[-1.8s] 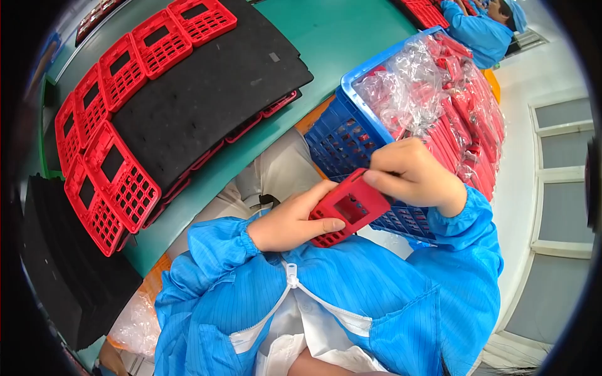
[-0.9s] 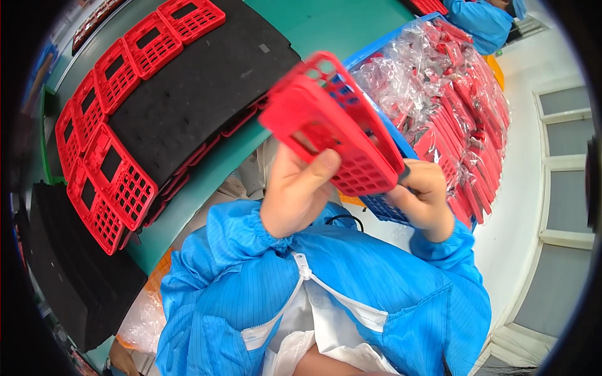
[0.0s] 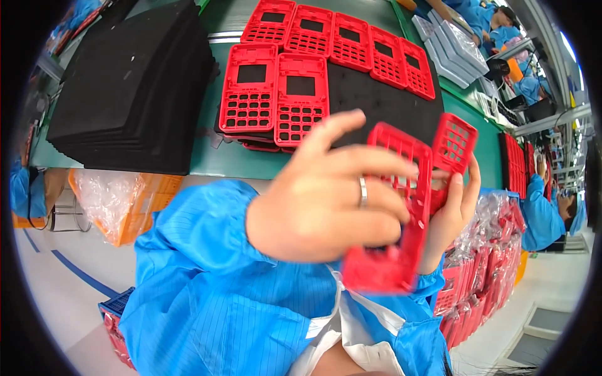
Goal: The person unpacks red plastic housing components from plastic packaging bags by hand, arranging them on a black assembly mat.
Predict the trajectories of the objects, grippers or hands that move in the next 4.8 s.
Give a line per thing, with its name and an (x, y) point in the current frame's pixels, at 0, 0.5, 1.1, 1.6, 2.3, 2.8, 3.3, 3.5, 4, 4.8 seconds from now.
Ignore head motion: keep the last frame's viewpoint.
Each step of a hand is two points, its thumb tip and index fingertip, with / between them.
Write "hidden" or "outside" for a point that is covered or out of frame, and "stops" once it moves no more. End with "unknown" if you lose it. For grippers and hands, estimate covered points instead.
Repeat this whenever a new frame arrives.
red plastic housing: (388, 207) (362, 126) (401, 90) (391, 100) (375, 119) (355, 107) stops
red plastic housing: (451, 155) (409, 143) (417, 129) (426, 137) (411, 139) (396, 121) stops
clear plastic bag: hidden hidden hidden hidden hidden hidden hidden hidden (487, 259) (467, 246)
left hand: (372, 231)/(373, 235) (336, 135)/(366, 121) (399, 114)/(383, 88) (383, 127)/(385, 108) (361, 174)/(382, 155) (276, 154)/(295, 105) (327, 265)/(349, 236) (362, 235)/(374, 222) (365, 231)/(376, 225) (382, 265)/(396, 242)
right hand: (457, 174)/(465, 154) (394, 189)/(422, 148) (409, 167)/(426, 148) (446, 160)/(443, 153) (392, 180)/(402, 173) (361, 163)/(374, 133) (442, 252)/(454, 238) (476, 275)/(491, 271) (482, 267)/(502, 259) (490, 258)/(500, 236)

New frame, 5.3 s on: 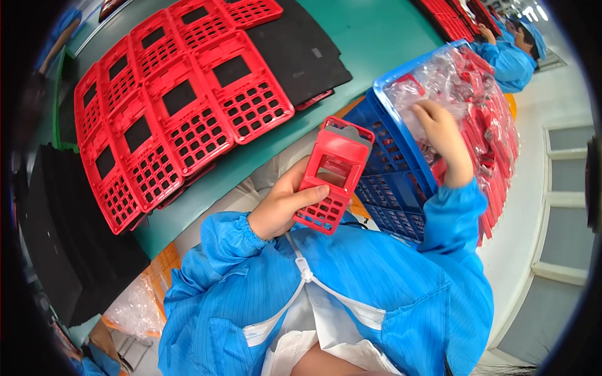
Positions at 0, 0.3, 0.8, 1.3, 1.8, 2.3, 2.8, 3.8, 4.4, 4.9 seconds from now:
red plastic housing: (331, 182) (332, 200) (330, 196) (347, 148) (337, 167) (337, 184) (332, 45) (290, 57) stops
red plastic housing: (348, 132) (338, 151) hidden hidden hidden (328, 155) (329, 185) (279, 228) (289, 174) (318, 162)
black foam mat: (52, 230) (52, 230) (52, 230) (52, 230) (52, 230) (52, 230) (52, 230) (52, 230) (55, 244) (55, 245)
small black foam spacer: (346, 133) (371, 157) (444, 106) hidden hidden hidden hidden hidden hidden hidden
left hand: (326, 189)/(331, 155) (339, 207)/(336, 172) (332, 206)/(334, 178) (332, 138)/(356, 138) (339, 165)/(334, 144) (291, 150)/(349, 155) (310, 154)/(351, 170) (287, 250)/(289, 206) (89, 263)/(58, 258) unknown
right hand: (418, 105)/(416, 106) (354, 156)/(361, 148) (444, 109)/(449, 105) (362, 189)/(359, 204) (347, 185)/(364, 180) (357, 193)/(363, 167) (334, 91)/(328, 51) (305, 230)/(292, 179) (289, 211)/(273, 189) (324, 209)/(292, 183)

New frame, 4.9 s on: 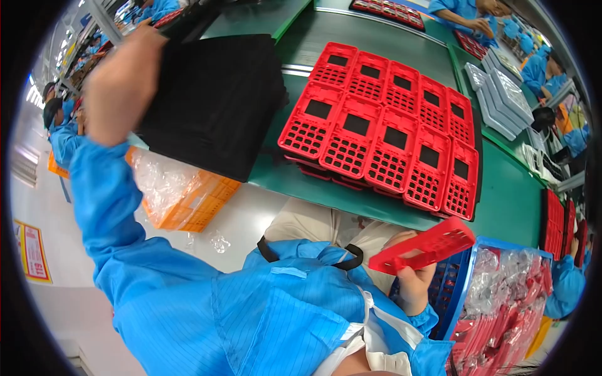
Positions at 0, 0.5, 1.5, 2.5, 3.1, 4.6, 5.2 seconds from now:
red plastic housing: (423, 247) (532, 241) (515, 140) (514, 172) (440, 249) (436, 260) (444, 252)
black foam mat: (202, 80) (397, 97) (393, 127) (218, 72) (224, 67) stops
stack of black mats with red housings: (390, 127) (390, 127) (390, 127) (390, 127) (393, 132) (535, 205) (530, 199)
left hand: (149, 54)/(152, 39) (184, 43)/(185, 24) (292, 135)/(297, 101) (133, 114)/(126, 106) (282, 119)/(299, 114) (511, 183)/(504, 177) (286, 115)/(304, 75)
right hand: (401, 273)/(397, 245) (521, 236)/(510, 219) (523, 152)/(507, 151) (523, 183)/(503, 190) (442, 258)/(433, 261) (432, 260)/(421, 275) (452, 256)/(441, 271)

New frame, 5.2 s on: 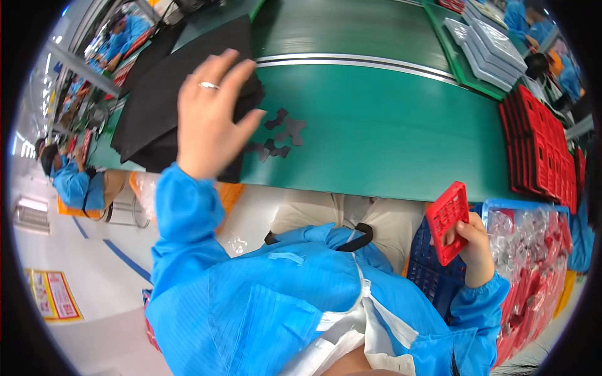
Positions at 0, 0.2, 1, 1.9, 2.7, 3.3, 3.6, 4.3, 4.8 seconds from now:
red plastic housing: (448, 222) (446, 219) (445, 216) (381, 91) (345, 92) (350, 95) stops
red plastic housing: hidden hidden hidden hidden hidden (537, 293) (539, 272) (426, 236) (418, 246)
red plastic housing: hidden hidden hidden hidden hidden hidden hidden (442, 191) (432, 253)
black foam mat: (174, 89) (174, 92) (407, 131) (394, 130) (408, 142) stops
clear plastic bag: hidden hidden hidden hidden hidden (537, 293) (539, 272) (429, 226) (432, 249)
left hand: (251, 112)/(255, 68) (193, 100)/(206, 62) (399, 194)/(412, 154) (355, 186)/(361, 148) (341, 181)/(349, 146) (361, 194)/(374, 185) (424, 233)/(442, 211) (434, 223)/(439, 210) (408, 220)/(432, 230)
right hand: (459, 224)/(449, 241) (457, 220)/(448, 236) (456, 216)/(442, 224) (379, 84)/(375, 73) (341, 123)/(339, 104) (531, 310)/(543, 298) (555, 265)/(573, 249) (448, 242)/(457, 222) (476, 254)/(468, 234)

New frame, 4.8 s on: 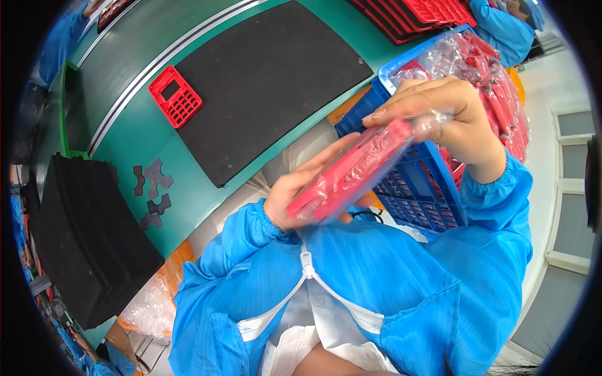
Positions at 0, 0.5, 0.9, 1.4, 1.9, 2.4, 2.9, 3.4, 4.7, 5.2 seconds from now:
red plastic housing: (346, 176) (304, 191) (315, 178) (335, 207) (344, 215) (314, 127) (272, 124) (299, 103) (223, 75) (207, 77)
red plastic housing: (367, 171) (329, 170) (338, 150) (361, 164) (343, 187) (307, 86) (245, 87) (270, 50) (264, 52) (236, 57)
clear plastic bag: (362, 167) (422, 96) (425, 103) hidden hidden hidden hidden hidden hidden hidden
small black foam spacer: hidden hidden (314, 126) (356, 168) (370, 189) (393, 153) (410, 122) hidden hidden hidden
left hand: (315, 160)/(349, 142) (301, 155)/(326, 151) (313, 154)/(326, 141) (354, 209)/(345, 173) (348, 216)/(349, 191) (288, 107)/(315, 99) (253, 113)/(269, 99) (273, 81)/(287, 67) (248, 111)/(220, 76) (226, 103)/(211, 80)
right hand: (415, 144)/(388, 127) (437, 102)/(424, 92) (422, 109)/(410, 105) (355, 157)/(367, 152) (372, 182)/(379, 175) (351, 167)/(349, 159) (418, 122)/(426, 128) (304, 73)/(298, 64) (287, 83)/(254, 52) (261, 86)/(237, 69)

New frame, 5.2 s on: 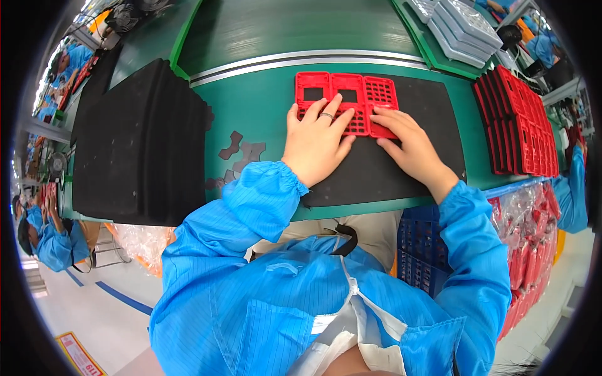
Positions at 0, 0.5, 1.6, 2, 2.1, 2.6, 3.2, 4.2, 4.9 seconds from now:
pair of red plastic housings: hidden hidden hidden hidden (540, 252) (548, 260) (405, 272) (407, 222) (422, 199)
clear plastic bag: hidden hidden hidden hidden (540, 252) (549, 259) (530, 226) hidden hidden
left hand: (349, 138)/(349, 110) (330, 127)/(338, 107) (331, 132)/(337, 111) (328, 126)/(331, 99) (332, 126)/(337, 100) (388, 214)/(409, 187) (413, 277)/(421, 249) (412, 222)/(417, 199) (417, 188)/(418, 169)
right hand: (385, 145)/(376, 118) (374, 131)/(374, 118) (378, 143)/(379, 123) (531, 228)/(540, 210) (530, 258)/(543, 239) (555, 256)/(566, 248) (542, 221)/(540, 223) (489, 234)/(493, 231) (479, 244)/(487, 232)

